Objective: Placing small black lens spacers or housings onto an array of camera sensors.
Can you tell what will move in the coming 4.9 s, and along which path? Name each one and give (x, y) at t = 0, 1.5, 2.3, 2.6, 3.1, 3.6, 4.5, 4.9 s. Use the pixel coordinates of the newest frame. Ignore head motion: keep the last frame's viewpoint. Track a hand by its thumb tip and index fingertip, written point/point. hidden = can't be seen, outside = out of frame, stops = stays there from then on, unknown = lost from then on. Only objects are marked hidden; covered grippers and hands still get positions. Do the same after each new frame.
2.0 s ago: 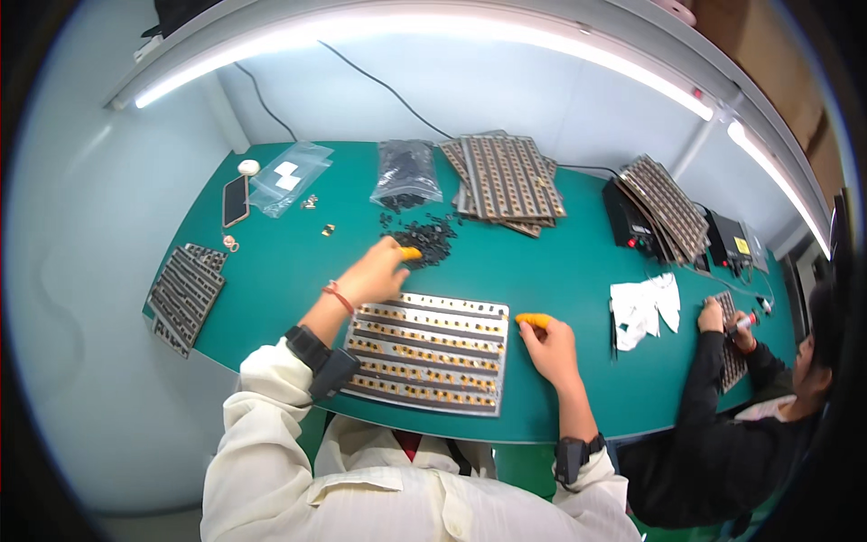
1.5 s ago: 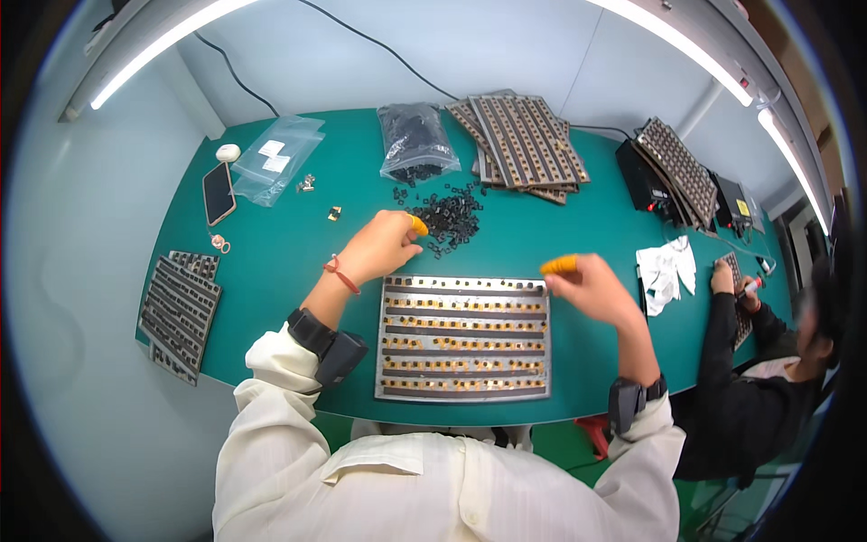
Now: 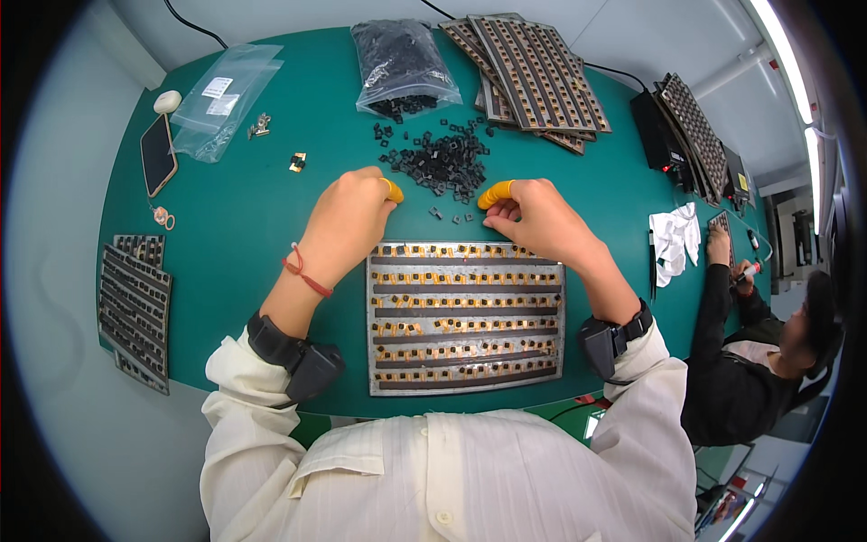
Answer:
small black lens housing: (484, 213) (544, 239) (516, 247) (513, 247) hidden hidden hidden hidden
small black lens housing: hidden hidden hidden hidden hidden (454, 217) (517, 235) (514, 246)
left hand: (390, 205)/(389, 199) (416, 248)/(410, 240) (430, 275)/(401, 283) (425, 270)/(396, 277) (421, 234)/(407, 216) (415, 209)/(401, 204) (419, 221)/(412, 212) (434, 256)/(417, 247)
right hand: (490, 218)/(487, 204) (549, 241)/(552, 230) (521, 258)/(532, 259) (518, 264)/(546, 274) (525, 253)/(534, 247) (462, 223)/(467, 212) (525, 240)/(526, 227) (521, 253)/(523, 245)

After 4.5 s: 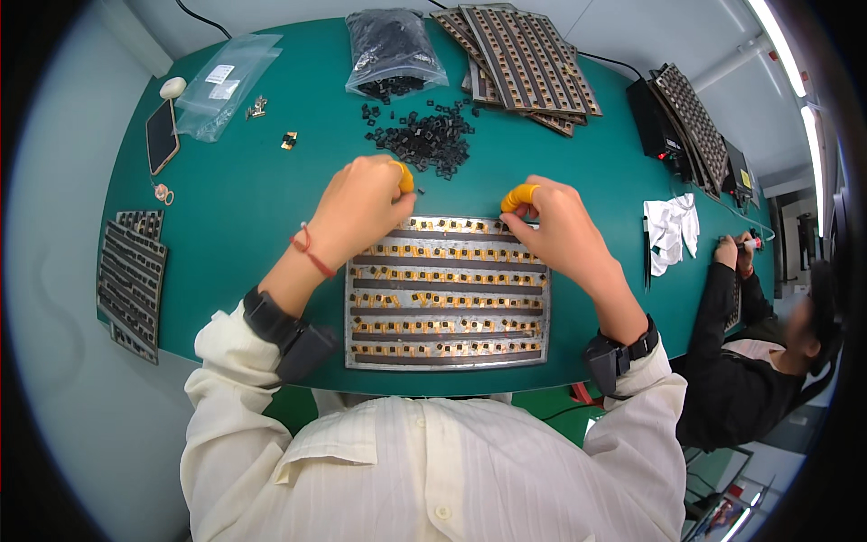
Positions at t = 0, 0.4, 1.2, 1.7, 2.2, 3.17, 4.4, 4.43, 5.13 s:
left hand: (404, 197)/(398, 189) (417, 231)/(400, 222) (429, 194)/(414, 178) (387, 173)/(382, 162) (405, 190)/(398, 182) (390, 189)/(383, 181) (425, 198)/(412, 184) (422, 192)/(409, 177) (391, 188)/(388, 170)
right hand: (510, 218)/(512, 205) (506, 231)/(509, 224) (493, 240)/(519, 255) (493, 238)/(515, 252) (476, 195)/(483, 182) (468, 193)/(470, 178) (472, 243)/(500, 251) (471, 243)/(501, 250) (445, 179)/(451, 170)

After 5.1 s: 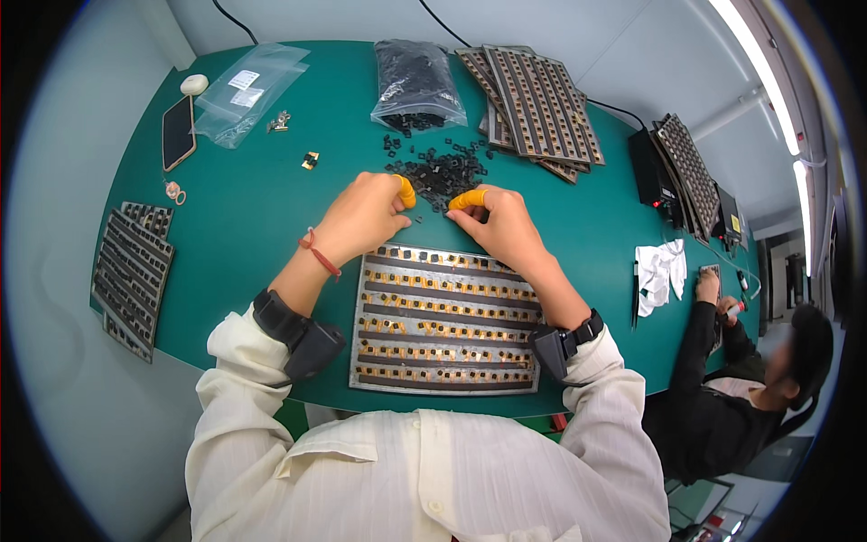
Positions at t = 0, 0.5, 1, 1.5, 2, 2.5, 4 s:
small black lens housing: (446, 210) (473, 220) (473, 219) (473, 219) (468, 250) (470, 259) hidden
left hand: (403, 220)/(401, 201) (413, 222)/(404, 210) (414, 218)/(407, 210) (417, 221)/(410, 212) (447, 267)/(440, 261) (445, 270)/(421, 264) (420, 218)/(411, 208)
right hand: (454, 216)/(460, 207) (491, 227)/(490, 215) (485, 221)/(485, 209) (477, 223)/(483, 214) (477, 249)/(480, 238) (478, 265)/(487, 265) (491, 220)/(496, 210)

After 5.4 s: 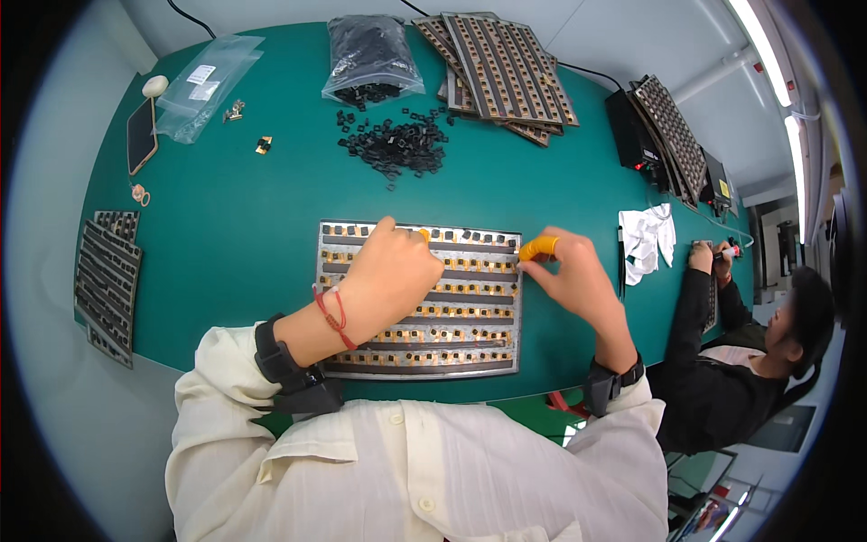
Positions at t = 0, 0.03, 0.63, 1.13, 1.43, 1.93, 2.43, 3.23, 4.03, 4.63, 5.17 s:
left hand: (430, 269)/(405, 274) (431, 269)/(406, 273) (403, 239)/(377, 241) (413, 266)/(399, 270) (414, 261)/(402, 261) (392, 211)/(384, 200) (346, 171)/(337, 167) (383, 180)/(375, 186) (371, 191)/(360, 186) (369, 190)/(363, 182) (358, 194)/(355, 185)
right hand: (522, 262)/(524, 251) (524, 267)/(525, 257) (509, 286)/(529, 294) (510, 281)/(536, 296) (507, 283)/(531, 291) (462, 245)/(457, 234) (455, 249)/(454, 251) (463, 248)/(466, 243) (439, 197)/(446, 187) (467, 196)/(469, 186) (448, 208)/(453, 197)

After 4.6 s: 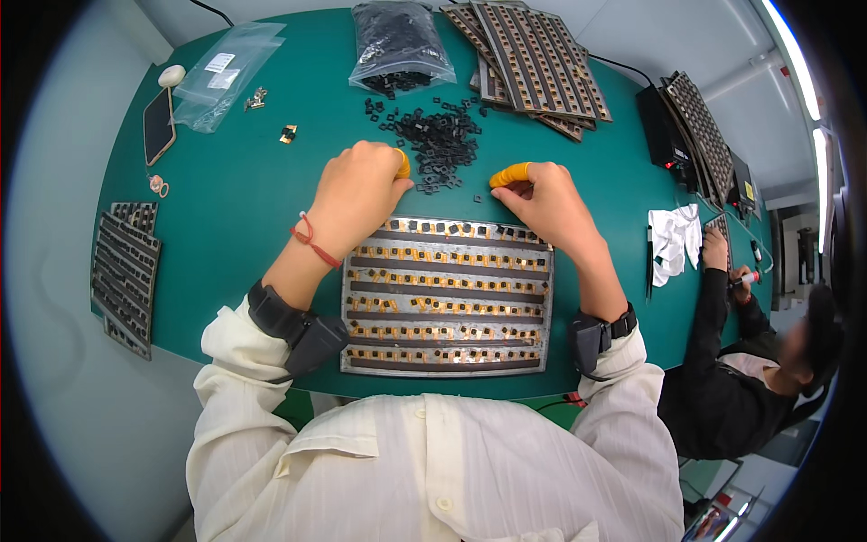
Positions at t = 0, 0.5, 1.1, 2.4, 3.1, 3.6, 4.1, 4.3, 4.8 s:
small black lens housing: hidden hidden hidden hidden (464, 199) (465, 196) (458, 196) (480, 208) (515, 260)
left hand: (398, 181)/(392, 173) (387, 186)/(384, 176) (348, 249)/(347, 238) (417, 195)/(408, 176) (399, 195)/(391, 176) (405, 190)/(393, 179) (379, 197)/(373, 189) (367, 243)/(365, 231) (372, 271)/(340, 273)
right hand: (499, 190)/(501, 179) (480, 202)/(484, 191) (489, 201)/(496, 192) (528, 261)/(541, 259) (473, 204)/(474, 189) (474, 205)/(476, 189) (462, 200)/(472, 192) (485, 215)/(493, 206) (521, 268)/(528, 260)

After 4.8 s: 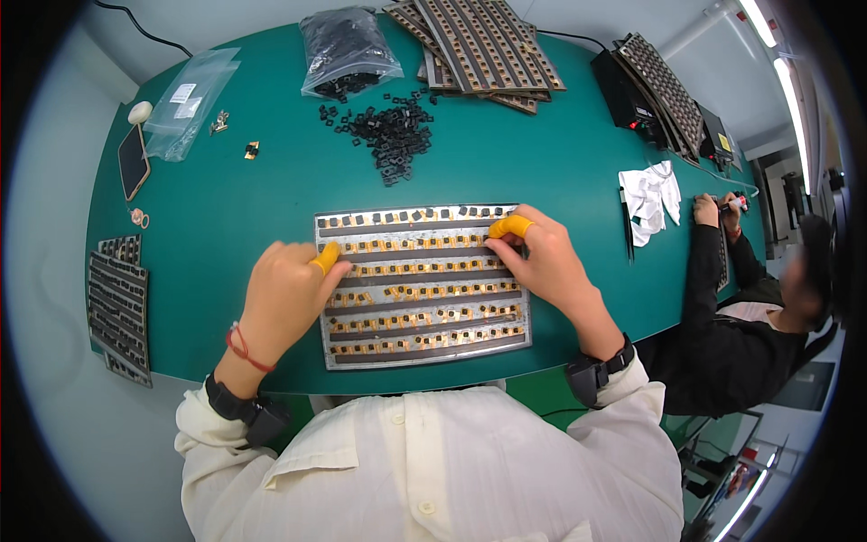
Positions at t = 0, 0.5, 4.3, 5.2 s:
left hand: (345, 268)/(316, 275) (298, 233)/(304, 191) (136, 168)/(169, 106) (392, 198)/(375, 182)
right hand: (493, 246)/(500, 237) (486, 256)/(519, 271) (582, 184)/(573, 161) (454, 188)/(458, 179)

